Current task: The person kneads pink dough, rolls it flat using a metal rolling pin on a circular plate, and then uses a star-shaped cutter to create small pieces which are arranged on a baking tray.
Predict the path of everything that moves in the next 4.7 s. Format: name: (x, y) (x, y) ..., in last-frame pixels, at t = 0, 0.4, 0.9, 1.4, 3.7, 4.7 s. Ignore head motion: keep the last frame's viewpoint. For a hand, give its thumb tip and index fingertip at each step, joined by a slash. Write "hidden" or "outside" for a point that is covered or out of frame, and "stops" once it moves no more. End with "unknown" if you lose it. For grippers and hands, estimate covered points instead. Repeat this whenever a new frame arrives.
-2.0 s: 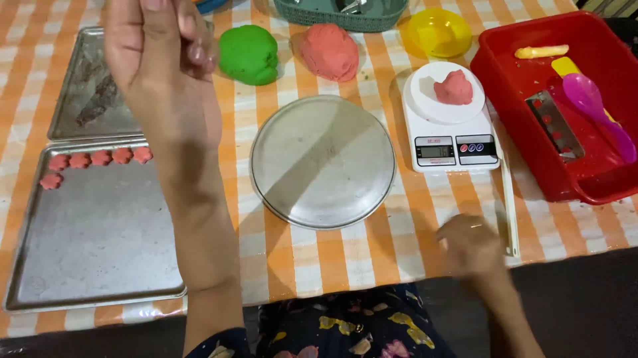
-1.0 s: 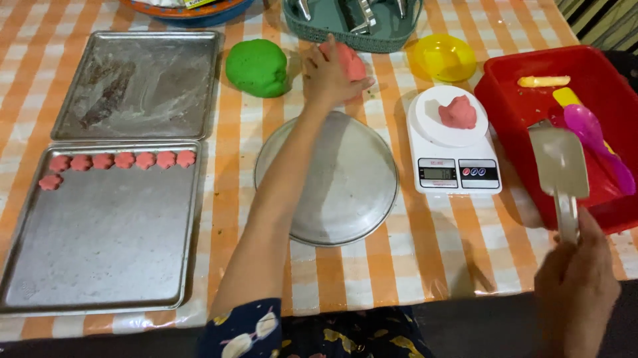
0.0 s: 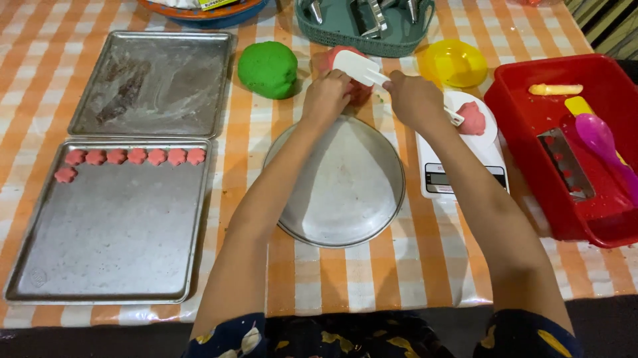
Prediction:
white plastic spatula: (394, 87) (389, 94) (384, 103) (373, 105) (635, 109) (497, 105)
left hand: (346, 95)/(347, 84) (335, 100)/(334, 86) (344, 103)/(338, 95) (338, 100)/(341, 96) (196, 36)/(230, 76) (346, 78)/(339, 62)
right hand: (384, 84)/(392, 86) (381, 92)/(387, 94) (382, 99)/(383, 98) (368, 101)/(375, 103) (588, 156)/(596, 133) (483, 104)/(493, 113)

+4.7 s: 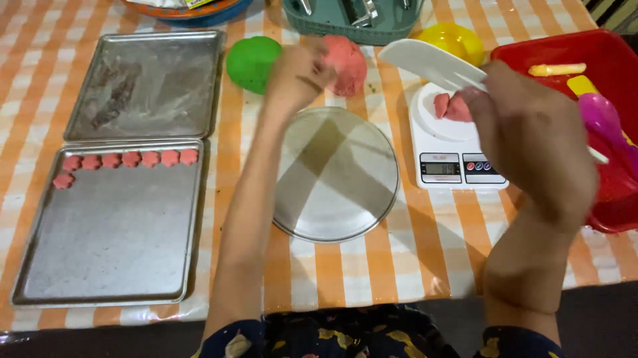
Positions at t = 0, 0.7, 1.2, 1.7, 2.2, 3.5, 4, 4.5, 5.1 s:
white plastic spatula: (488, 89) (413, 68) (386, 100) (369, 105) (436, 117) (611, 98) (376, 296) (380, 299) (384, 295)
left hand: (336, 71)/(329, 54) (357, 88)/(345, 92) (330, 96)/(335, 96) (330, 101)/(336, 98) (338, 84)/(338, 89) (383, 123)/(389, 127) (309, 97)/(321, 97) (355, 86)/(367, 81) (430, 97)/(434, 101)
right hand: (475, 90)/(486, 99) (387, 66)/(394, 66) (365, 88)/(374, 90) (357, 95)/(358, 98) (418, 106)/(404, 105) (565, 103)/(562, 86) (372, 301)/(359, 299) (376, 306)/(362, 302) (376, 304)/(368, 295)

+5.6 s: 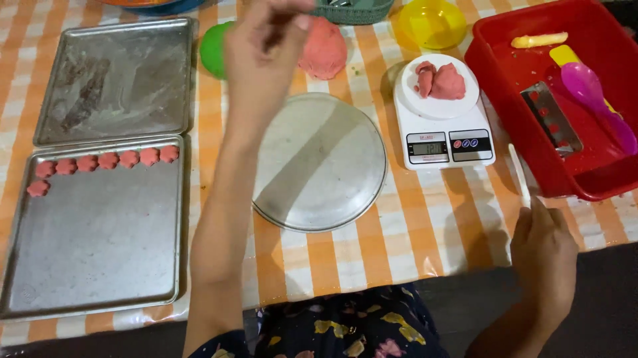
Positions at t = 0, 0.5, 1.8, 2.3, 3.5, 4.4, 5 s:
white plastic spatula: (526, 204) (534, 227) (528, 221) stops
small pink dough portion: (448, 83) (448, 83) hidden (339, 97) (326, 149) (348, 135) (349, 148)
left hand: (304, 19)/(308, 11) outside (220, 4)/(227, 3) (357, 98)/(352, 18) (241, 59)/outside (322, 46)/(345, 111) (313, 63)/(343, 3)
right hand: (528, 212)/(528, 209) (526, 206)/(533, 197) (431, 61)/(436, 68) (395, 2)/(391, 6) (338, 94)/(311, 131) (413, 69)/(355, 125) (400, 55)/(360, 128)

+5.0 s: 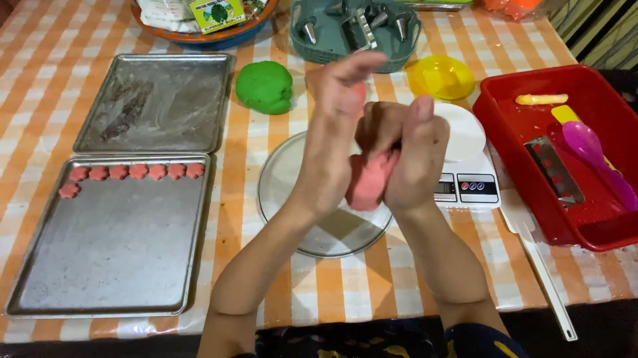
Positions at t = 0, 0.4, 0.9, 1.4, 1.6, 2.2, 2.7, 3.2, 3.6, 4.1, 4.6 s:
small pink dough portion: (370, 179) (377, 154) (363, 152) (347, 165) (379, 147) (376, 132) (346, 156) (348, 162) (348, 165) (339, 180) hidden
left hand: (358, 106)/(382, 63) (383, 110)/(404, 95) (352, 84)/(374, 91) (313, 67)/(342, 33) (393, 107)/(401, 58) (362, 99)/(382, 100) (314, 128)/(297, 72) (331, 237)/(299, 181) (330, 235)/(296, 181) stops
right hand: (427, 106)/(385, 162) (487, 131)/(456, 115) (442, 91)/(385, 135) (402, 89)/(350, 145) (430, 61)/(397, 78) (416, 54)/(413, 22) (350, 128)/(316, 100) (269, 183)/(267, 150) (331, 148)/(339, 131) (325, 181)/(329, 153) (285, 196)/(281, 150)

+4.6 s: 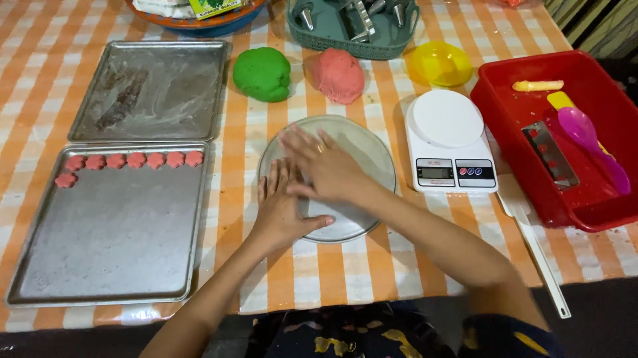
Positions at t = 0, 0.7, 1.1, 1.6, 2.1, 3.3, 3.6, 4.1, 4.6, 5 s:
small pink dough portion: hidden hidden (342, 146) (350, 155) hidden hidden hidden (322, 146) (328, 166) (333, 184)
right hand: (288, 182)/(283, 136) (286, 168)/(285, 137) (313, 119)/(318, 90) (339, 148)/(331, 119) (301, 191)/(286, 156) (299, 155)/(289, 131) (284, 157)/(282, 138) (327, 168)/(313, 150) (287, 161)/(282, 133) (321, 192)/(309, 159)

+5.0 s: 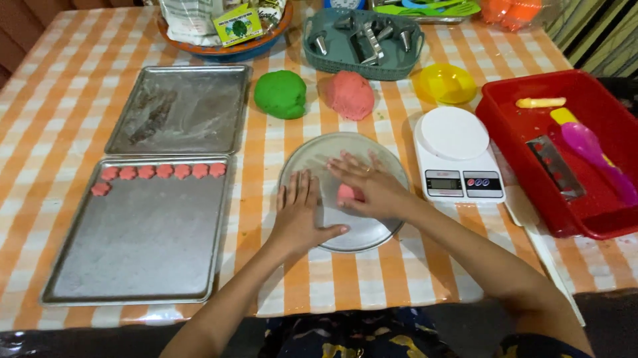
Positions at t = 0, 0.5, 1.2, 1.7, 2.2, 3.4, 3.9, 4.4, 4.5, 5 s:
small pink dough portion: (348, 193) hidden hidden hidden (344, 176) hidden (343, 190) (342, 188) (341, 186) (342, 175)
right hand: (337, 200)/(325, 170) (318, 201)/(307, 176) (332, 188)/(325, 163) (313, 199)/(302, 166) (314, 160)/(310, 141) (313, 175)/(308, 162) (310, 156)/(310, 149) (333, 186)/(321, 171) (342, 190)/(328, 175) (346, 186)/(337, 172)

